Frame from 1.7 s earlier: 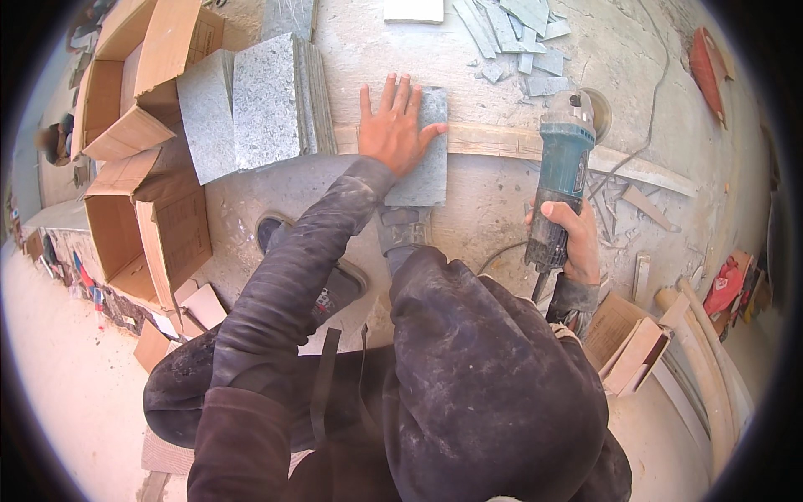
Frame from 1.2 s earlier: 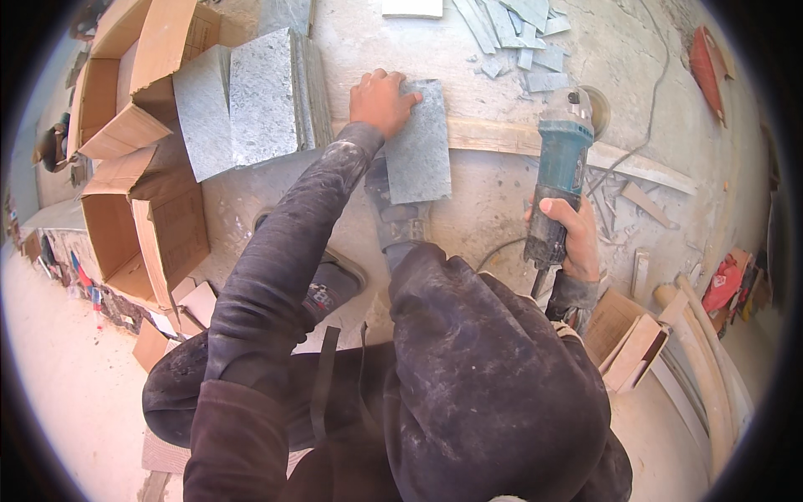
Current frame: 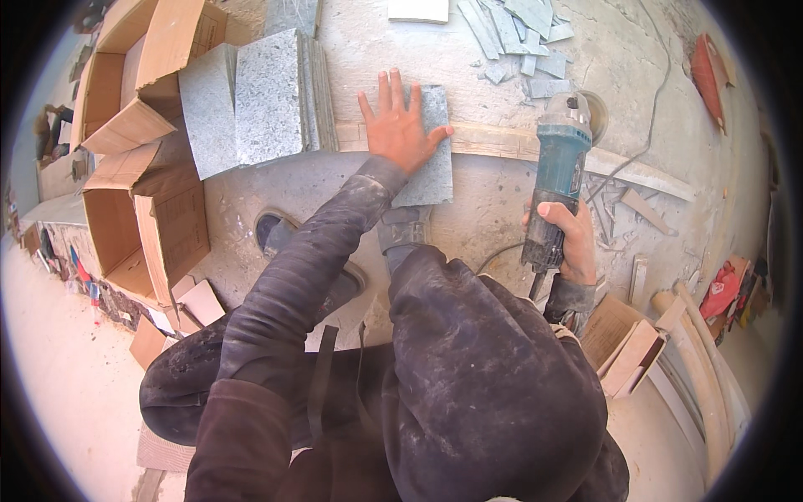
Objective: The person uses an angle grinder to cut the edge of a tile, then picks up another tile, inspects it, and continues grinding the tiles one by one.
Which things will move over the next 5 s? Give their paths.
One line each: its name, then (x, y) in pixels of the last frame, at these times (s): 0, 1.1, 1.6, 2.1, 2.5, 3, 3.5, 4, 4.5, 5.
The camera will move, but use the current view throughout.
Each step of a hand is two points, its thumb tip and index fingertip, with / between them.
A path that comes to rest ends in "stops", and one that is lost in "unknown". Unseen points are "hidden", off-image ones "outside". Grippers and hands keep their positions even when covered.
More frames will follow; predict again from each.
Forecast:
smooth grey stone tile: (424, 153) (432, 97) (426, 87) stops
left hand: (452, 132)/(412, 81) (408, 103)/(409, 99) (400, 100)/(387, 91) (419, 150)/(398, 117) (467, 146)/(447, 99) (472, 142)/(459, 97) (478, 88)/(456, 50) (477, 153)/(462, 106) (467, 173)/(456, 129) (463, 163)/(426, 118)

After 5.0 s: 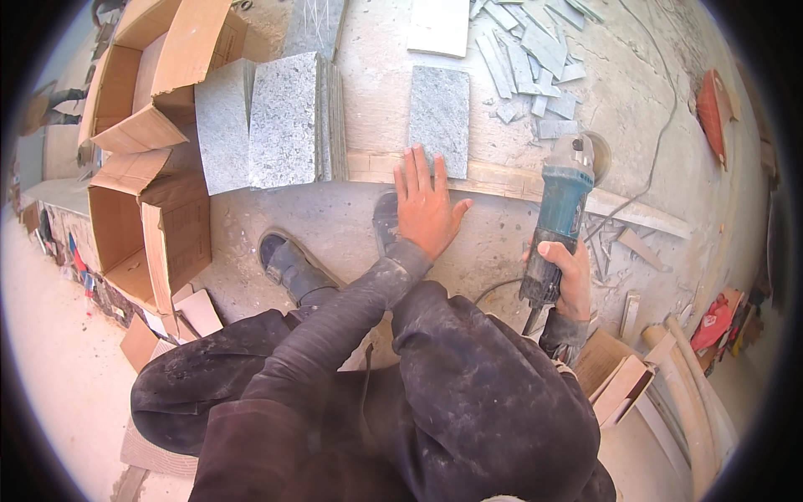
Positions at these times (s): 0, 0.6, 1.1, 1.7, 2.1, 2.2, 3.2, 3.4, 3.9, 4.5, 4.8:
smooth grey stone tile: (438, 120) (432, 106) (393, 112) (435, 54) (439, 50) (443, 46) (383, 35) (401, 60) (450, 103) (445, 113) (451, 110)
left hand: (467, 199)/(435, 152) (447, 158)/(417, 118) (383, 117)/(376, 108) (408, 91)/(398, 54) (414, 93)/(401, 63) (414, 95)/(399, 64) (379, 87)/(362, 82) (381, 86)/(377, 83) (395, 83)/(418, 80) (387, 89)/(406, 88) (394, 86)/(407, 80)

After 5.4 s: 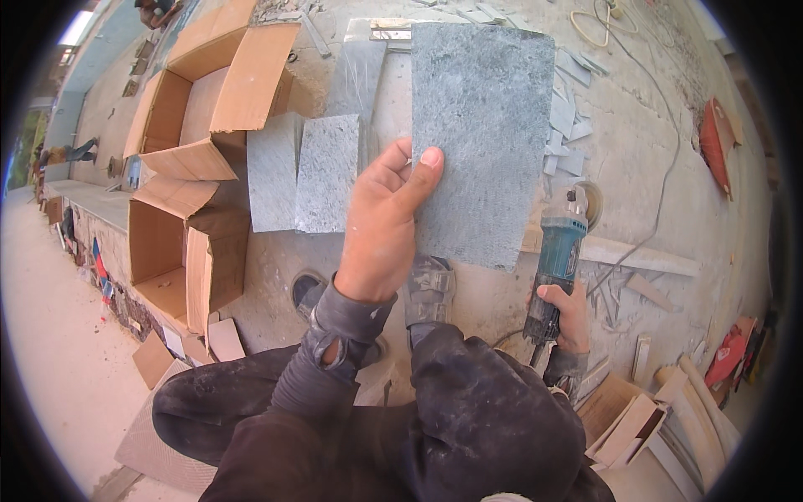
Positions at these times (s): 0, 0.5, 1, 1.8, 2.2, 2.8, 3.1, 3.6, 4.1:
teal angle grinder: (560, 257) (558, 258) (559, 256) (559, 255) (561, 262) (560, 260) (552, 260) (512, 244) (422, 214)
smooth grey stone tile: (478, 144) (373, 174) (379, 180) (416, 195) (442, 183) (452, 179) (460, 180) stops
left hand: (436, 147)/(447, 139) (373, 170)/(437, 199) (388, 170)/(438, 198) (413, 172)/(465, 198) (457, 172)/(472, 183) (446, 222)/(448, 223) (453, 219)/(458, 235) (434, 228)/(427, 217) (406, 222)/(409, 218)
right hand: (544, 288)/(543, 279) (545, 287)/(542, 280) (545, 287)/(542, 282) (543, 289)/(543, 278) (546, 293)/(546, 285) (544, 289)/(543, 281) (537, 290)/(537, 281) (489, 278)/(495, 265) (407, 252)/(431, 235)

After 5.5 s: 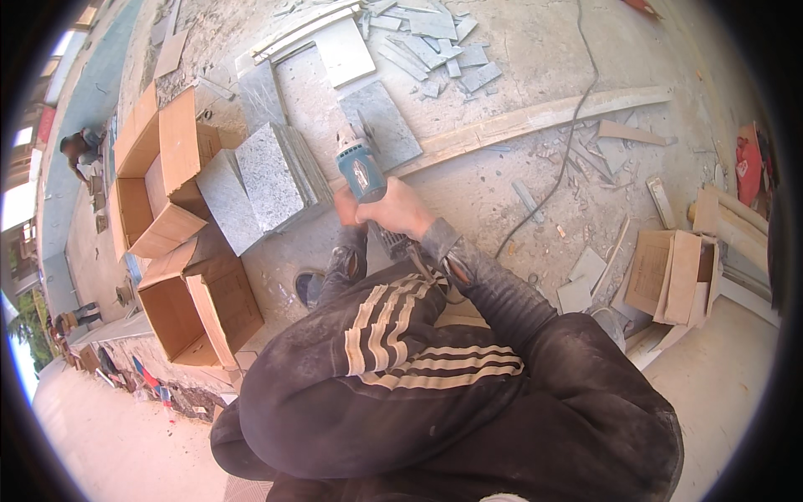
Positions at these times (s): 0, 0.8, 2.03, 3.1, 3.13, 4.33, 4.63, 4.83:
teal angle grinder: (364, 177) (351, 146) (361, 140) (369, 132) (370, 131) (354, 134) (355, 135) (361, 138)
right hand: (361, 214)/(373, 203) (356, 182)/(369, 178) (365, 172)/(373, 168) (370, 164)/(378, 160) (371, 163)/(380, 158) (367, 164)/(377, 151) (370, 162)/(378, 154) (375, 167)/(382, 159)

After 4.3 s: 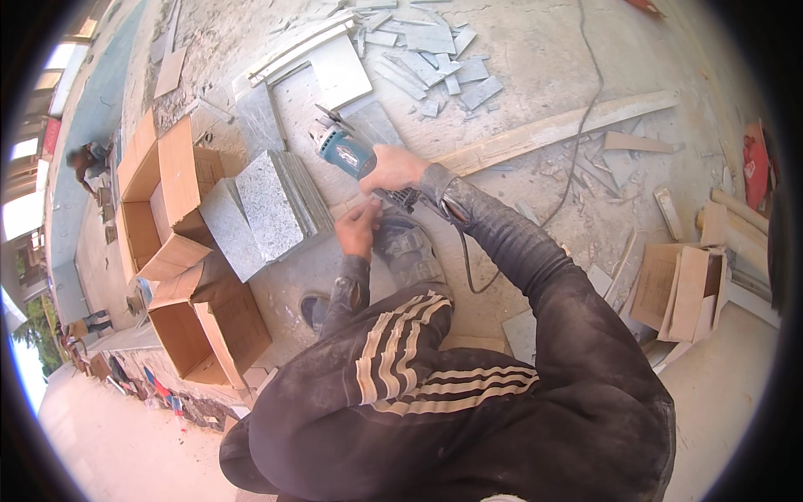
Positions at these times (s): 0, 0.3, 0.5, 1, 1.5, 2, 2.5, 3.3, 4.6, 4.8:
teal angle grinder: (354, 158) (355, 159) (361, 162) (407, 197) (467, 230) (527, 202) (522, 189) (522, 178) (476, 191) (481, 195)
smooth grey stone tile: (374, 132) (374, 132) (374, 132) (374, 132) (365, 157) (344, 138) (223, 113) (253, 117) (245, 129) (245, 129)
speckled grey stone tile: (269, 207) (269, 207) (269, 207) (269, 207) (269, 207) (269, 207) (269, 207) (269, 207) (255, 198) (241, 191)
left hand: (376, 201)/(376, 202) (377, 201)/(376, 203) (376, 201)/(377, 202) (376, 199)/(375, 198) (388, 172)/(354, 174) (403, 131)/(346, 133) (262, 116)/(222, 113) (284, 123)/(246, 116) (278, 213)/(251, 214) (224, 242)/(256, 195)
right hand: (367, 190)/(378, 174) (370, 187)/(379, 177) (376, 192)/(383, 182) (424, 231)/(427, 206) (477, 274)/(479, 249) (527, 244)/(532, 228) (522, 231)/(525, 217) (521, 221)/(525, 207) (482, 231)/(485, 212) (485, 236)/(489, 216)

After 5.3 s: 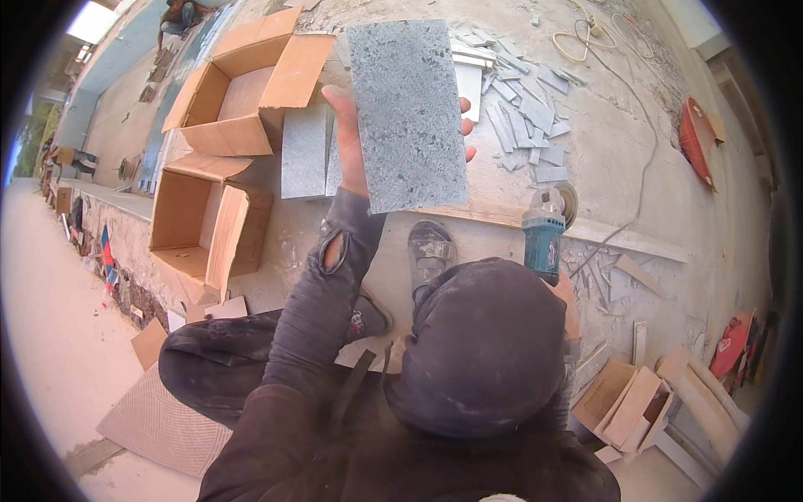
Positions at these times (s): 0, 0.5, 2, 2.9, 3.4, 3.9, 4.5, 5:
teal angle grinder: (543, 248) (544, 243) (548, 243) (551, 253) (550, 255) (543, 246) (472, 198) (439, 194)
speckled grey stone tile: (409, 115) (408, 109) (424, 122) (468, 195) (466, 170) (468, 164) stops
left hand: (321, 94)/(436, 78) (330, 81)/(440, 68) (389, 110)/(388, 95) (450, 169)/(456, 170) (452, 155)/(452, 156) (450, 173)/(443, 170) (439, 218)/(443, 198) (431, 231)/(437, 204)
right hand: (529, 283)/(534, 272) (533, 282)/(535, 273) (538, 284)/(536, 277) (536, 285)/(541, 275) (537, 283)/(540, 277) (530, 273)/(534, 267) (459, 228)/(466, 219) (428, 221)/(444, 214)

